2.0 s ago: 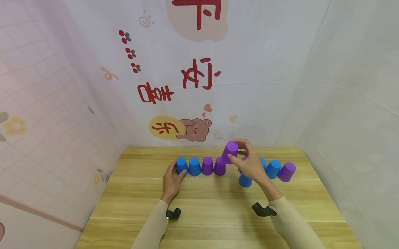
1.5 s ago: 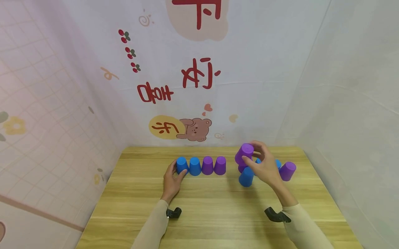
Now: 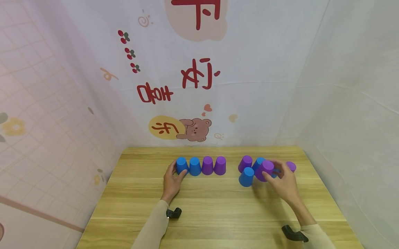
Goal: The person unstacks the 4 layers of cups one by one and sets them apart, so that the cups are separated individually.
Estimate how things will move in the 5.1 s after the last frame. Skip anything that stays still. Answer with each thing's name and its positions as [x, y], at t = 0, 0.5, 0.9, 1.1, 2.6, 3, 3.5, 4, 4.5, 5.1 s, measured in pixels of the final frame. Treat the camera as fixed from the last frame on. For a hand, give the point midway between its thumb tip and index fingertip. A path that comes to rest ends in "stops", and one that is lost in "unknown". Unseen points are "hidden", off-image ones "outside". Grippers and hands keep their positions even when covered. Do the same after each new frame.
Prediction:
purple plastic cup: [265, 170] [264, 175] [262, 177] stops
right hand: [267, 169] [266, 173] [265, 176] [265, 176] [264, 178] [263, 177] [264, 177] [267, 178] [267, 170] [250, 161]

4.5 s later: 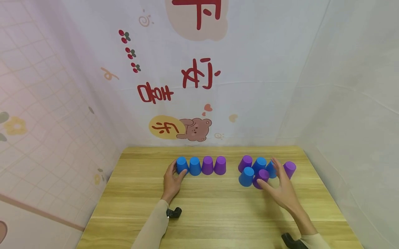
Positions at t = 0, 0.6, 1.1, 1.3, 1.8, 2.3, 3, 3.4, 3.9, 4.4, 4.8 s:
purple plastic cup: [220, 165] [220, 165] [220, 165] [220, 165] [220, 165] [220, 165] [220, 165] [220, 165] [221, 164] [225, 156] [225, 154]
right hand: [267, 169] [250, 161] [233, 156] [228, 155] [221, 160] [220, 161] [221, 161] [220, 162] [221, 160] [224, 153] [224, 151]

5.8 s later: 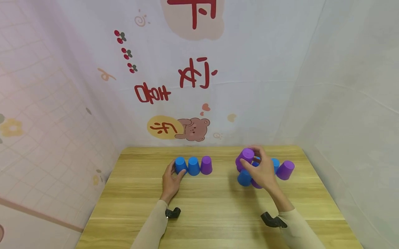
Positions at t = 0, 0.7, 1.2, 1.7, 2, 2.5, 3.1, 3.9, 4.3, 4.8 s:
purple plastic cup: [245, 158] [266, 161] [281, 164] [284, 171] [281, 175] [278, 179] stops
right hand: [245, 155] [268, 158] [283, 160] [287, 167] [285, 172] [281, 176] [278, 177] [277, 177] [277, 174] [279, 173]

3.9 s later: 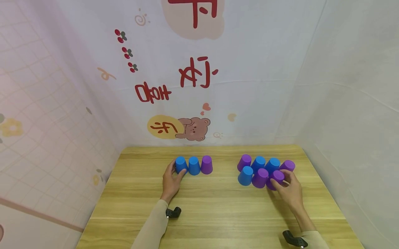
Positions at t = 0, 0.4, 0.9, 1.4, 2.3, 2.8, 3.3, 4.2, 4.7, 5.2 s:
right hand: [278, 177] [278, 175] [280, 174] [284, 170] [272, 162] [257, 159] [238, 156] [212, 157] [206, 160] [206, 161]

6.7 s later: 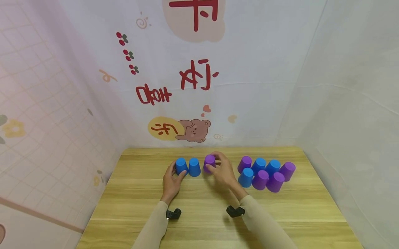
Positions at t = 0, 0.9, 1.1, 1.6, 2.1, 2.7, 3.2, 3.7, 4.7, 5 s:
purple plastic cup: [209, 164] [215, 157] [218, 157] [230, 157] [246, 158] [264, 161] [278, 166] [295, 172] [298, 181] [294, 184]
right hand: [208, 161] [215, 155] [217, 155] [231, 155] [247, 155] [265, 157] [280, 162] [298, 168] [301, 177] [298, 180]

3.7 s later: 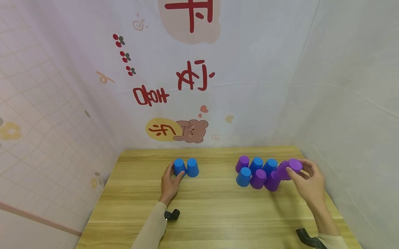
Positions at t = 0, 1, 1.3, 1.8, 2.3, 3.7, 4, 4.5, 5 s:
purple plastic cup: [291, 169] [294, 178] [291, 182] [288, 184] stops
right hand: [294, 166] [298, 176] [295, 178] [293, 181] [293, 181] [299, 170] [297, 165] [284, 158] [264, 154]

